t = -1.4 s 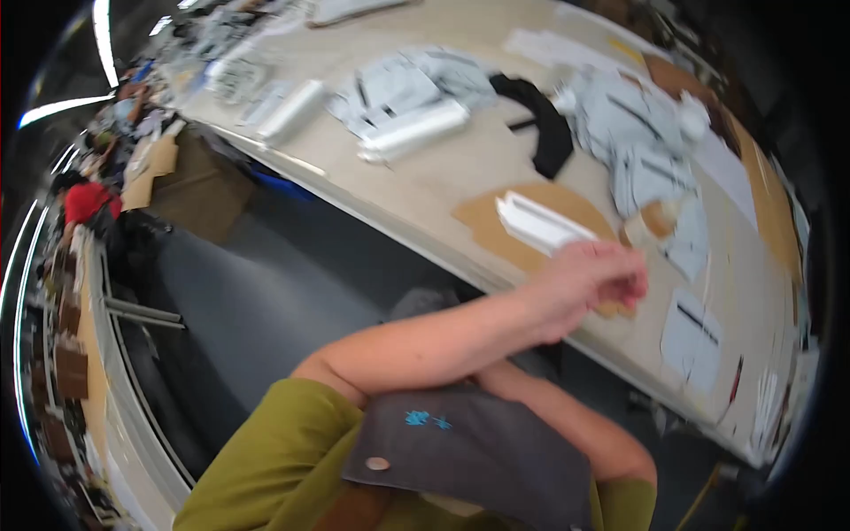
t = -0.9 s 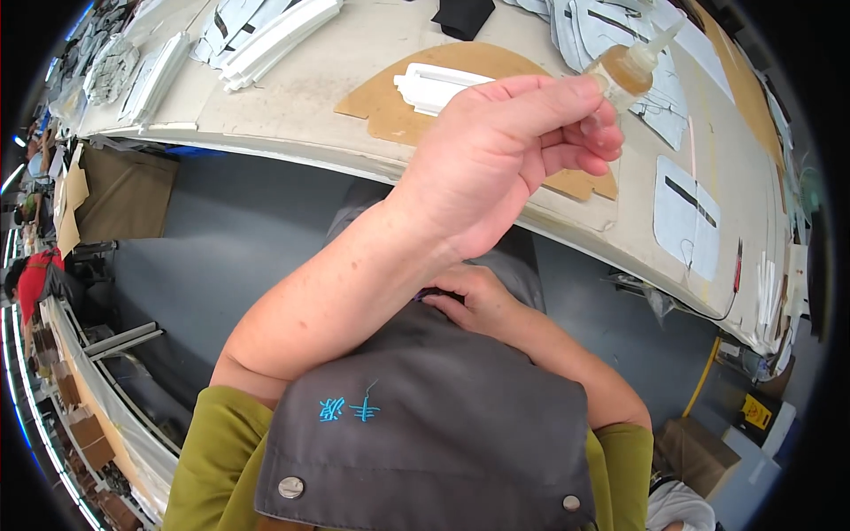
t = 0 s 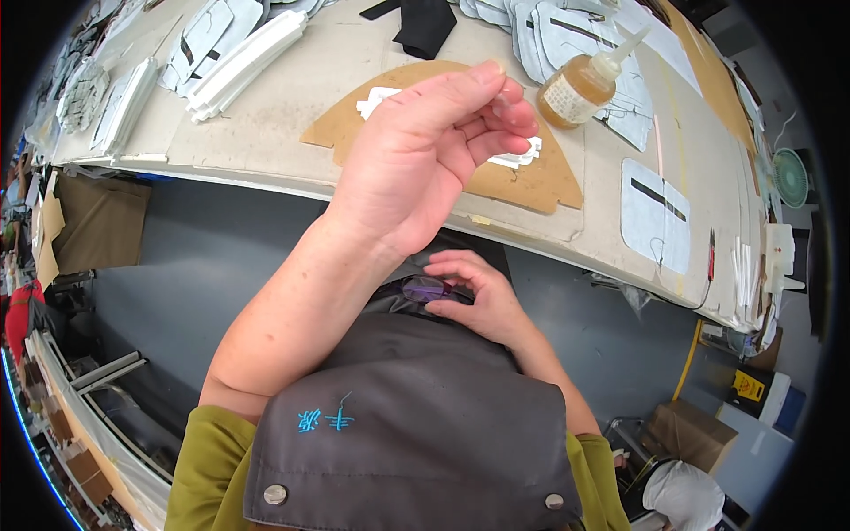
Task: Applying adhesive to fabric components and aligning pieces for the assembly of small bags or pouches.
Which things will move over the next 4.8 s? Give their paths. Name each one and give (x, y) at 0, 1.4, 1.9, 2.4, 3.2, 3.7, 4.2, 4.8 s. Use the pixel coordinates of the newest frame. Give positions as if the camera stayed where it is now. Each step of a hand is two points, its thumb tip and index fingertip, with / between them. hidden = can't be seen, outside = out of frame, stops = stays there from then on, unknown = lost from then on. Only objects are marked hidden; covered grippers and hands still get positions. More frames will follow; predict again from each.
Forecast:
purple eyeglasses: (428, 289) (483, 310) (448, 298) (412, 253) (459, 205) (423, 243) (469, 216) (447, 151)
left hand: (478, 63)/(506, 91) (402, 68)/(419, 77) (402, 65)/(424, 67) (440, 108)/(459, 115) (443, 114)/(463, 114) (452, 112)/(472, 117) (380, 21)/(431, 10) (416, 36)/(452, 45)
right hand: (431, 306)/(429, 270) (458, 265)/(441, 237) (459, 318)/(448, 290) (439, 255)/(434, 240) (464, 151)/(468, 128) (436, 227)/(415, 213) (478, 170)/(465, 161) (455, 136)/(439, 128)

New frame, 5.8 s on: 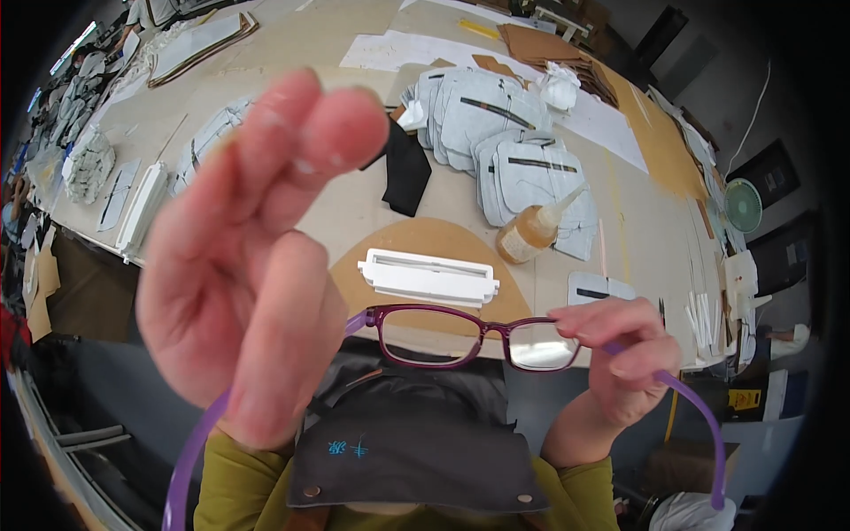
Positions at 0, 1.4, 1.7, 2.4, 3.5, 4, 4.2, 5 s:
left hand: (202, 169)/(314, 93) (316, 199)/(370, 158) (332, 210)/(390, 183) (357, 251)/(375, 250) stops

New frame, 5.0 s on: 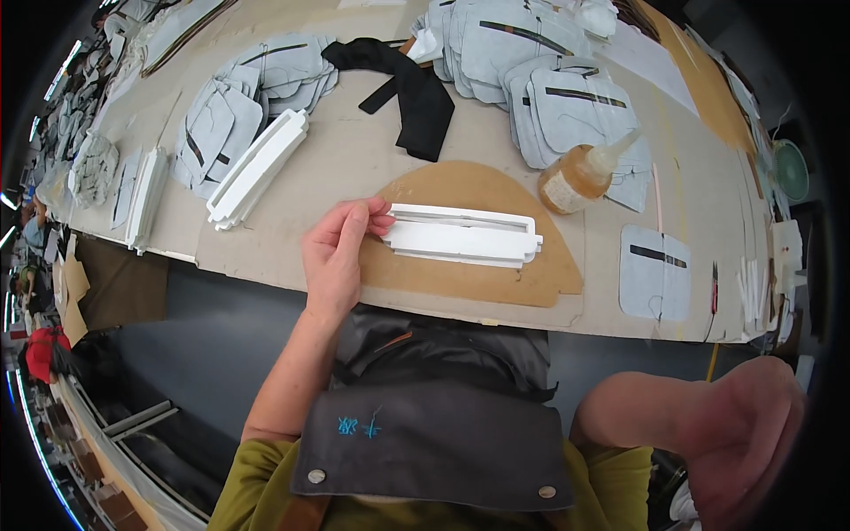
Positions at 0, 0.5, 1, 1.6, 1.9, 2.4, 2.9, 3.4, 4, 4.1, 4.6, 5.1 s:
left hand: (361, 208)/(383, 202) (358, 211)/(379, 207) (368, 210)/(389, 207) (389, 199)/(429, 196) (447, 197)/(491, 193) (451, 203)/(503, 197) (535, 238)/(564, 225) (622, 314)/(636, 290) (625, 250)/(631, 263) (640, 258)/(647, 271) (638, 263)/(644, 265) (658, 215)/(652, 184)

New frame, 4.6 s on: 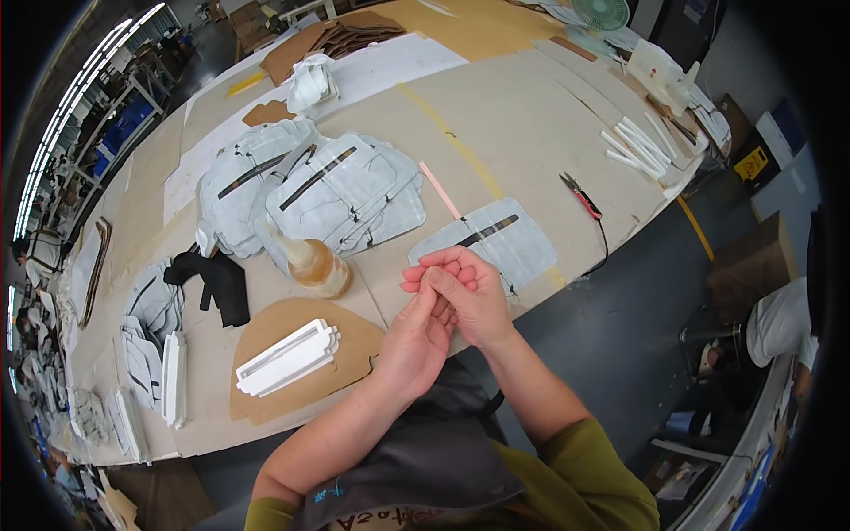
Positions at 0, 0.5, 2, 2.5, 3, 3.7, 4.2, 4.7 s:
amber glue squeeze bottle: (319, 268) (319, 268) (319, 268) (319, 268) (319, 268) (315, 275) (324, 305) (428, 194)
red-handled thread snips: (582, 196) (582, 196) (582, 196) (582, 196) (603, 187) stops
left hand: (425, 280)/(455, 265) (399, 230)/(398, 199) (426, 279)/(432, 262) (393, 278)/(425, 291) (306, 323)/(300, 318) (310, 249)/(306, 234) (324, 303)/(328, 289) (260, 370)/(234, 339)
right hand: (431, 272)/(420, 254) (414, 317)/(391, 282) (439, 263)/(419, 249) (407, 366)/(396, 324) (601, 193)/(609, 189) (370, 326)/(359, 318) (381, 265)/(339, 298) (454, 184)/(422, 170)

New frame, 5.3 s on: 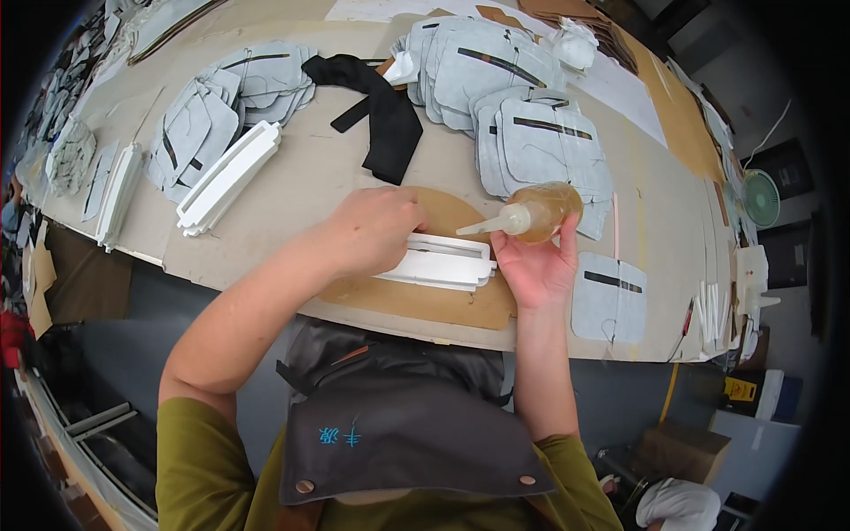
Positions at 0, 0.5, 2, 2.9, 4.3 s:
amber glue squeeze bottle: (542, 212) (548, 217) (568, 225) (556, 215) (559, 219)
stack of white slotted frame pieces: (428, 262) (426, 264) (449, 275) (421, 256) (417, 259)
left hand: (398, 239)/(419, 225) (395, 244)/(413, 235) (446, 281)/(446, 246) (473, 303)/(479, 246) (400, 301)/(403, 275)
right hand: (575, 216)/(548, 195) (582, 222)/(558, 205) (594, 236)/(568, 206) (588, 224)/(561, 200) (589, 223)/(561, 200)

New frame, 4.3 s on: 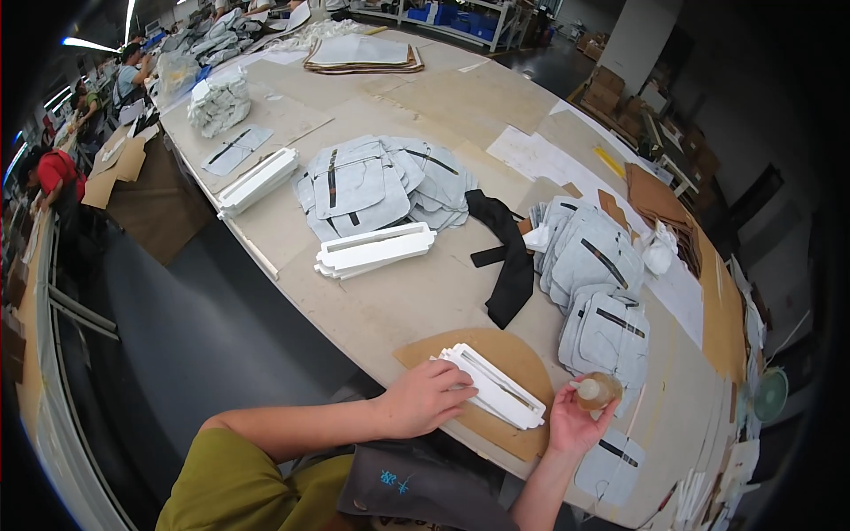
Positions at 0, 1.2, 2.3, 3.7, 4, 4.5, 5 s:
amber glue squeeze bottle: (598, 392) (561, 284) (515, 273) (543, 313) (538, 306) (543, 314) (570, 340)
left hand: (461, 412)/(475, 394) (479, 443)/(496, 406) (481, 441)/(494, 408) (473, 437)/(488, 408) (470, 435)/(487, 408) (467, 432)/(486, 407) (465, 429)/(483, 406)
right hand: (618, 400)/(604, 378) (574, 280)/(568, 267) (495, 277)/(519, 252) (528, 322)/(541, 291) (524, 312)/(536, 281) (529, 320)/(540, 290) (559, 352)/(569, 318)

